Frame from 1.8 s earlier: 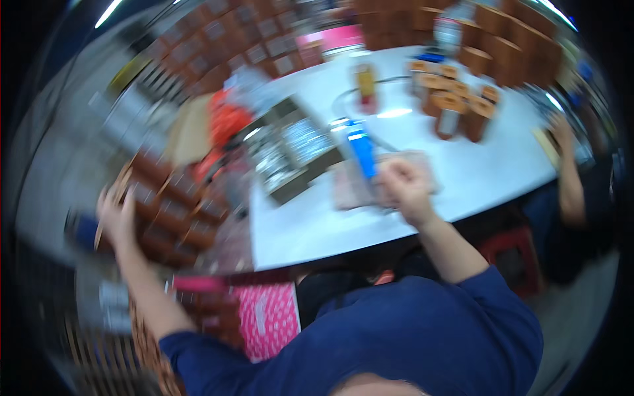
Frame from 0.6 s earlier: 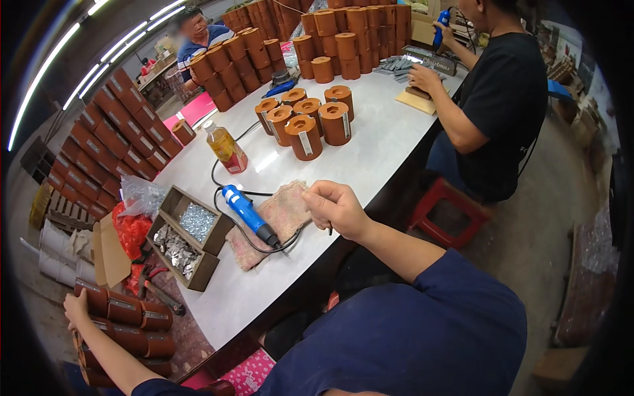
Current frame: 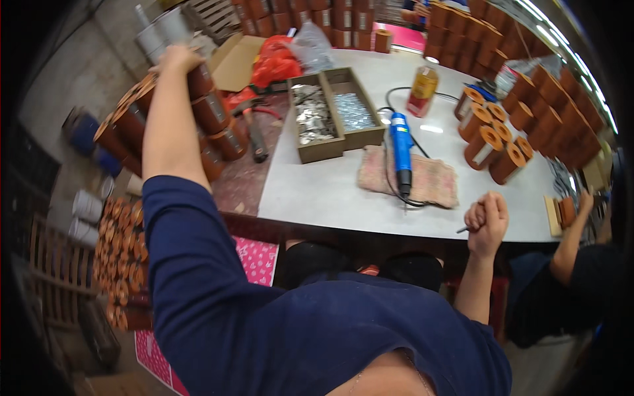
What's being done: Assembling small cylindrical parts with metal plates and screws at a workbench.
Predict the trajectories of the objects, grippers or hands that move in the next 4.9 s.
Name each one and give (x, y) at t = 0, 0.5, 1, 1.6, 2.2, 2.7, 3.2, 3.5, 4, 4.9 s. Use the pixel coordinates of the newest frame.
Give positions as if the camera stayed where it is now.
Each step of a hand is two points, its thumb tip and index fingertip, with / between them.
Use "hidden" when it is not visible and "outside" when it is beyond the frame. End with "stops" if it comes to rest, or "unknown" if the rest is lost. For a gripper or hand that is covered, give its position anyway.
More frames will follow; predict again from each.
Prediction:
small hand screwdriver: (465, 230) (445, 204) (374, 188) (389, 177) hidden hidden hidden (372, 192) (365, 187) (350, 190)
brown wooden cylinder with metal plates: (196, 77) (298, 133) (354, 190) (354, 190) (353, 191) (355, 193) (353, 195) (348, 194) (339, 187) (338, 188)
left hand: (201, 61)/(183, 51) (289, 147)/(281, 123) (366, 211)/(352, 188) (369, 207)/(353, 180) (352, 204)/(332, 177) (358, 206)/(335, 180) (361, 210)/(344, 183) (346, 209)/(347, 195) (359, 198)/(347, 186) (358, 197)/(338, 180)
right hand: (491, 192)/(483, 203) (463, 164)/(456, 175) (399, 139)/(384, 151) (415, 129)/(401, 140) (373, 167)/(358, 159) (376, 175)/(363, 167) (376, 187)/(369, 178) (382, 195)/(376, 186) (372, 135)/(356, 126) (344, 147)/(329, 146)

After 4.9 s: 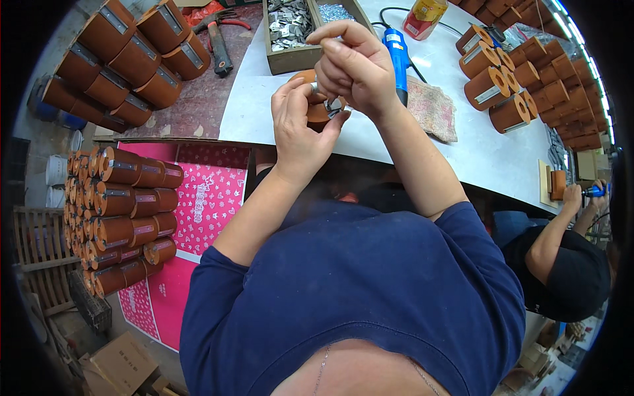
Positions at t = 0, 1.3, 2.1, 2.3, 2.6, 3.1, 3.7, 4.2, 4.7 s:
small hand screwdriver: (335, 100) (321, 90) (333, 89) (336, 89) (340, 88) (332, 93) (327, 92) (322, 91) (334, 98)
left hand: (342, 113)/(318, 89) (344, 119)/(324, 100) (343, 119)/(325, 100) (343, 120)/(327, 98) (343, 114)/(330, 98) (340, 111)/(328, 99) (347, 123)/(336, 101) (340, 107)/(333, 98) (349, 119)/(331, 98)
right hand: (331, 45)/(309, 42) (309, 51)/(297, 49) (326, 33)/(306, 57) (303, 59)/(295, 80) (322, 46)/(309, 59) (321, 30)/(323, 36) (307, 52)/(301, 65) (296, 41)/(289, 31) (336, 29)/(330, 37)

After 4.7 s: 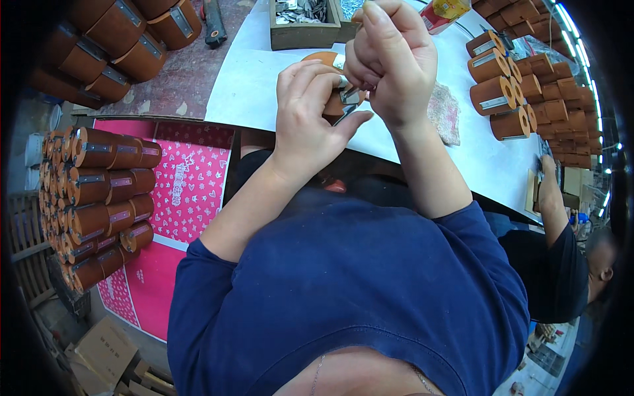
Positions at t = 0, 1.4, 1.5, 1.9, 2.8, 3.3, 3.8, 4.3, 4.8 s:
small hand screwdriver: (355, 90) (406, 104) (408, 103) (369, 86) (357, 85) (352, 84) (350, 88) (337, 64) (336, 64)
brown wooden cylinder with metal plates: (330, 85) (329, 80) (330, 81) (331, 81) (325, 82) (325, 80) (326, 80) (314, 79) (315, 80)
left hand: (359, 112)/(344, 86) (349, 105)/(345, 88) (349, 105)/(345, 88) (349, 106)/(338, 76) (357, 98)/(353, 82) (351, 97)/(343, 81) (354, 101)/(338, 72) (337, 104)/(312, 73) (336, 98)/(318, 58)
right hand: (372, 11)/(361, 18) (474, 55)/(453, 60) (466, 47)/(443, 54) (420, 17)/(396, 24) (342, 17)/(333, 40) (362, 3)/(344, 23) (370, 12)/(350, 30) outside/(354, 3) outside/(344, 6)

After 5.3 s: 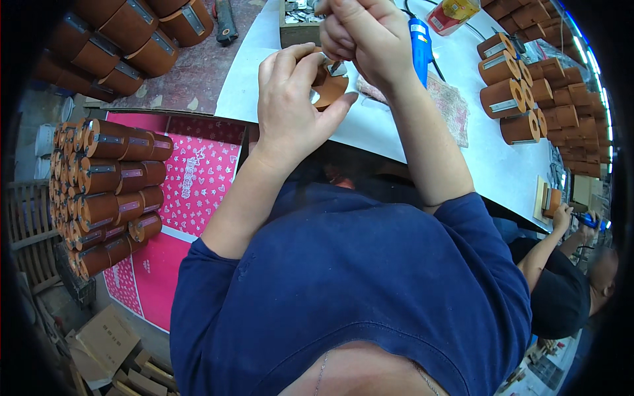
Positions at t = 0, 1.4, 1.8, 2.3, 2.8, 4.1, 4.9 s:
small hand screwdriver: (338, 64) hidden hidden (386, 90) (400, 113) (449, 139) (371, 94)
brown wooden cylinder with metal plates: (322, 79) (326, 70) (210, 141) (123, 241) (111, 248) (125, 236) (125, 236)
brown wooden cylinder with metal plates: (96, 8) (96, 8) (96, 8) (96, 8) (96, 8) (322, 77) (343, 89)
left hand: (344, 94)/(324, 58) (350, 91)/(323, 42) (219, 156)/(160, 109) (129, 234)/(105, 238) (112, 232)/(89, 242) (320, 108)/(317, 70) (361, 117)/(347, 92)
right hand: outside/(326, 8) outside (463, 13)/(432, 13) (432, 33)/(414, 35) (444, 64)/(431, 66) (496, 101)/(484, 98) (405, 28)/(393, 32)

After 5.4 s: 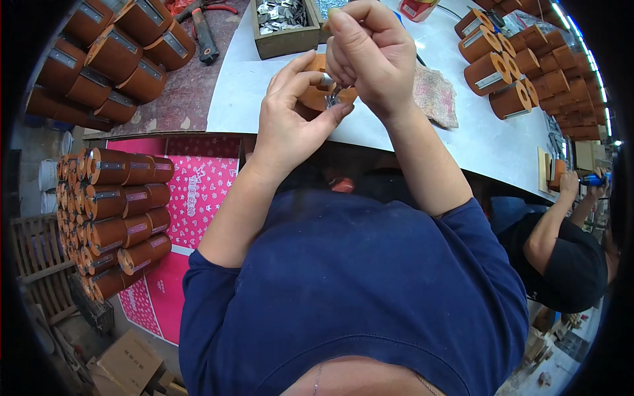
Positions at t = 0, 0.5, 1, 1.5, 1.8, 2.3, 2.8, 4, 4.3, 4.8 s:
small hand screwdriver: (338, 88) (345, 75) (336, 89) (334, 88) (358, 80) (406, 68) (349, 81) (309, 80) (321, 76) (346, 67)
brown wooden cylinder with metal plates: (325, 89) (326, 88) (321, 89) (322, 89) (325, 91) (311, 85) (308, 86) (302, 84) (303, 86) (308, 85)
left hand: (344, 107)/(329, 90) (340, 99)/(328, 98) (350, 110)/(335, 91) (349, 114)/(334, 96) (350, 118)/(338, 99) (293, 102)/(303, 75) (310, 105)/(303, 77) (320, 108)/(309, 87) (321, 109)/(312, 90) (319, 107)/(314, 93)
right hand: (336, 23)/(329, 30) (331, 24)/(331, 27) (342, 16)/(335, 23) (350, 20)/(340, 26) (342, 27)/(332, 31) (481, 22)/(452, 7) (394, 12)/(376, 11) (300, 25)/(295, 29) (302, 29)/(295, 32) (299, 30)/(285, 38)

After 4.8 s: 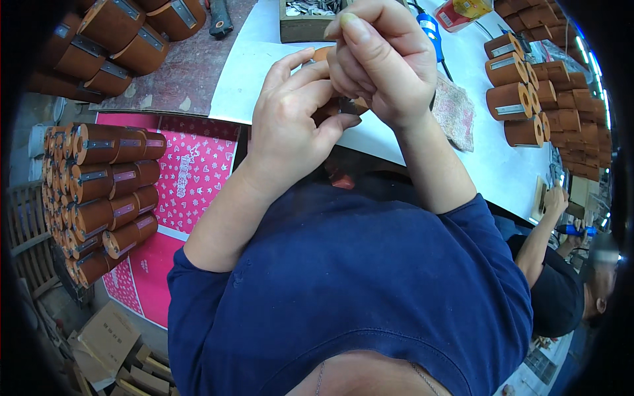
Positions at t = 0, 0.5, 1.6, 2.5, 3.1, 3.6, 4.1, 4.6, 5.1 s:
small hand screwdriver: (402, 86) (444, 90) hidden (401, 96) (397, 105) (412, 112) (443, 130) (445, 132) (423, 127)
brown wooden cylinder with metal plates: (335, 81) (339, 78) (322, 74) (103, 253) (100, 241) hidden hidden hidden hidden
brown wooden cylinder with metal plates: hidden hidden hidden hidden hidden hidden hidden (257, 15) (356, 86)
left hand: (347, 112)/(345, 96) (321, 96)/(327, 70) (319, 107)/(309, 80) (104, 253)/(92, 261) (100, 235)/(86, 244) unknown
right hand: (354, 25)/(333, 30) (527, 61)/(500, 34) (479, 47)/(454, 30) (465, 41)/(435, 32) (458, 51)/(433, 41) (465, 63)/(446, 60) (493, 93)/(477, 90) (500, 89)/(482, 81) (488, 74)/(467, 68)

